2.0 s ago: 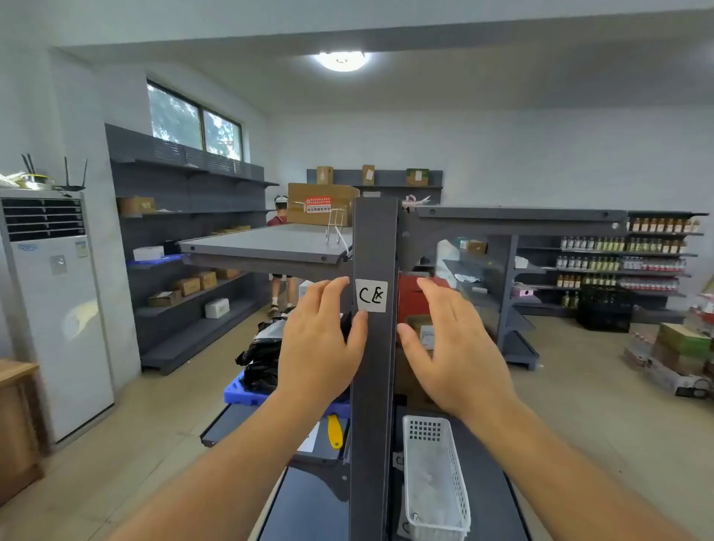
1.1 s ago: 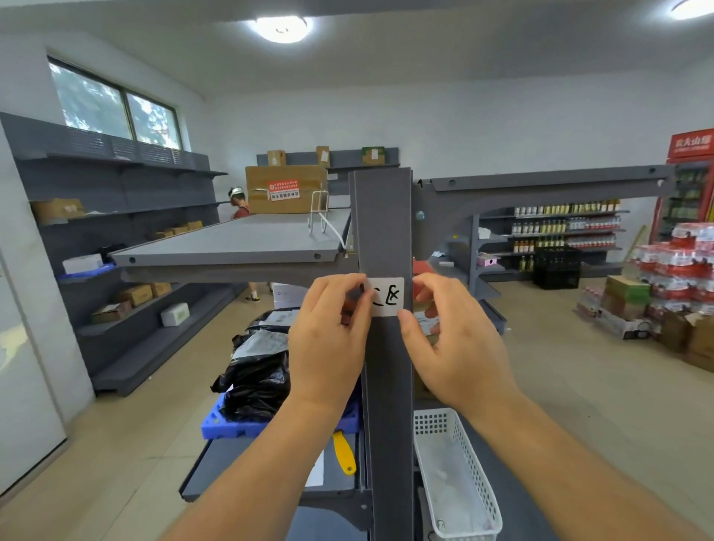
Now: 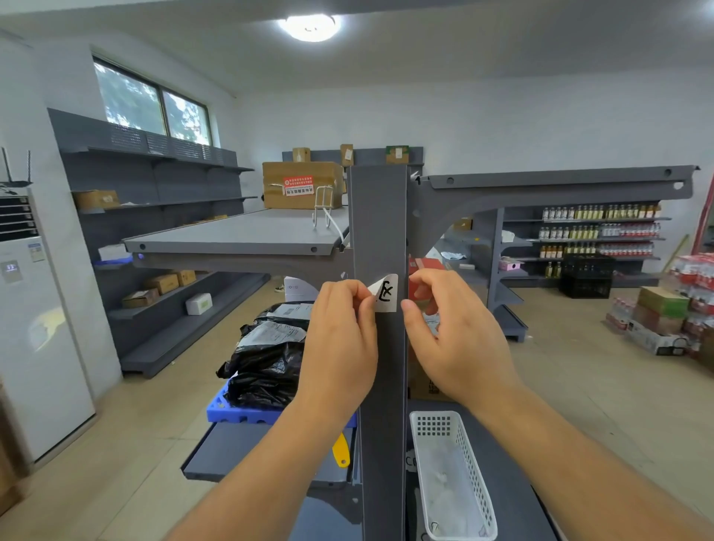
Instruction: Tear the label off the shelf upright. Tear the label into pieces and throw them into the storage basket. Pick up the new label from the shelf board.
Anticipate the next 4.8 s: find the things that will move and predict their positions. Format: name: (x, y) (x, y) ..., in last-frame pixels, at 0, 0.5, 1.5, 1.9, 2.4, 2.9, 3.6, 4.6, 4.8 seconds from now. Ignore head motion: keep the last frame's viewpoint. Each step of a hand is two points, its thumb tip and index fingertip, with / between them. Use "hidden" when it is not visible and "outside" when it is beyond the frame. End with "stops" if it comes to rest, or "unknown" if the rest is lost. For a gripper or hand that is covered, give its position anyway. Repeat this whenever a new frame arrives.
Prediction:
small white label marked C区: (384, 293) (387, 311) (410, 334) (432, 332) (435, 349) (465, 372) (456, 430) hidden hidden
left hand: (364, 297)/(368, 301) (370, 330)/(376, 339) (400, 327)/(408, 330) (426, 338)/(421, 323) (443, 351)/(442, 332) (452, 379)/(467, 361) (392, 421)/(394, 426) (300, 484)/(302, 453) (298, 486)/(304, 466)
right hand: (408, 303)/(412, 283) (424, 300)/(419, 285) (419, 337)/(410, 329) (430, 338)/(437, 332) (457, 357)/(436, 349) (472, 376)/(458, 367) (455, 427)/(455, 429) (440, 442)/(439, 456) (422, 458)/(423, 480)

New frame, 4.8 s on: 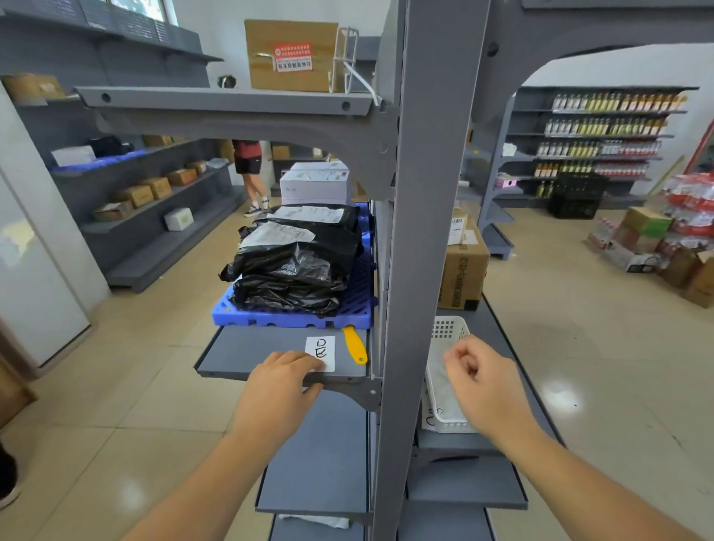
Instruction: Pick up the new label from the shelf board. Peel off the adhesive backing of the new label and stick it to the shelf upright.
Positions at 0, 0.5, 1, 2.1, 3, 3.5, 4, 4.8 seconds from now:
white label marked D区: (320, 354) (326, 372) (360, 371) (412, 354) (457, 366) (486, 345) (483, 341) (446, 316)
translucent label backing paper: hidden hidden hidden hidden hidden hidden (595, 356) (527, 340)
left hand: (319, 381)/(323, 363) (311, 380)/(315, 378) (328, 392)/(339, 381) (396, 320)/(408, 336) (449, 332)/(452, 323) (489, 347)/(503, 352) (467, 333)/(482, 342) (407, 316)/(425, 320)
right hand: (450, 353)/(451, 373) (374, 379)/(363, 403) (379, 349)/(364, 363) (456, 316)/(444, 331) (483, 328)/(477, 345) (491, 334)/(487, 347) (506, 328)/(501, 341) (515, 332)/(505, 342)

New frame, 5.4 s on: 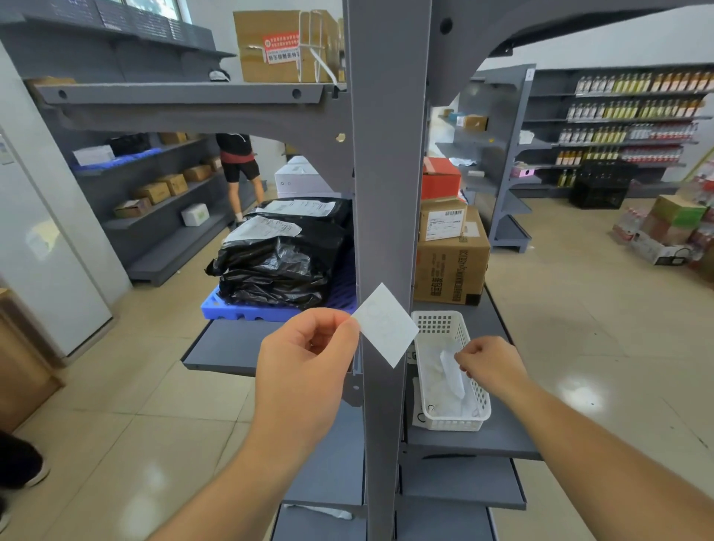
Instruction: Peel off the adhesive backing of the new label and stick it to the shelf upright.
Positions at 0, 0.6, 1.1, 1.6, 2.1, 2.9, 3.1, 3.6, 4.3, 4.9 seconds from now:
white label marked D区: (386, 325) (395, 314) (450, 271) (435, 211) (435, 127) (393, 141) stops
translucent label backing paper: (452, 374) (465, 355) stops
left hand: (349, 324)/(361, 331) (360, 315)/(373, 326) (415, 283)/(430, 287) (436, 226)/(453, 230) (387, 124)/(396, 127) (359, 139)/(367, 149) (358, 143)/(363, 151) (356, 144)/(361, 151) (363, 145)/(364, 151) (391, 98)/(361, 97)
right hand: (463, 359)/(461, 369) (465, 289)/(460, 291) (440, 278)/(443, 270) (456, 239)/(449, 237) (468, 94)/(462, 98) (419, 114)/(413, 120) (419, 117)/(415, 125) (418, 121)/(415, 129) (416, 124)/(417, 135) (412, 100)/(423, 121)

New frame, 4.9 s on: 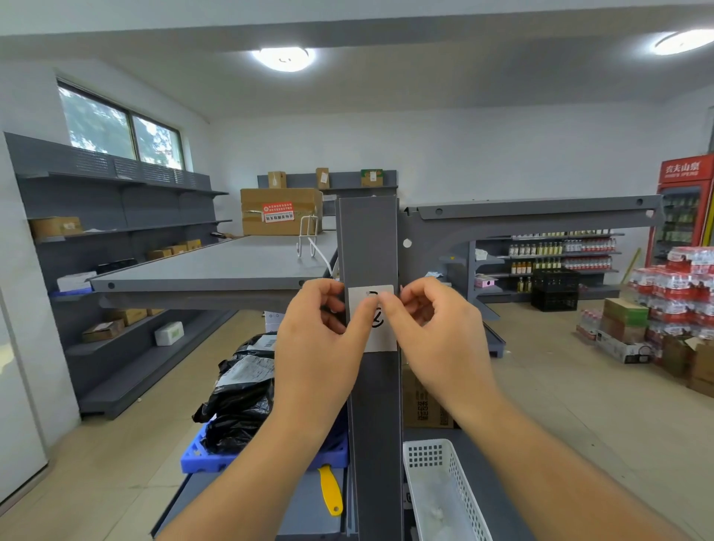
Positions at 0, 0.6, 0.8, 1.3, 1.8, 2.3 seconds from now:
left hand: (372, 294)/(349, 289) (358, 284)/(348, 298) (356, 286)/(348, 300) (371, 340)/(352, 312) (369, 346)/(352, 311) (351, 348)/(348, 309)
right hand: (387, 291)/(396, 302) (388, 284)/(397, 307) (393, 284)/(398, 306) (384, 333)/(397, 326) (384, 345)/(397, 326) (402, 345)/(398, 330)

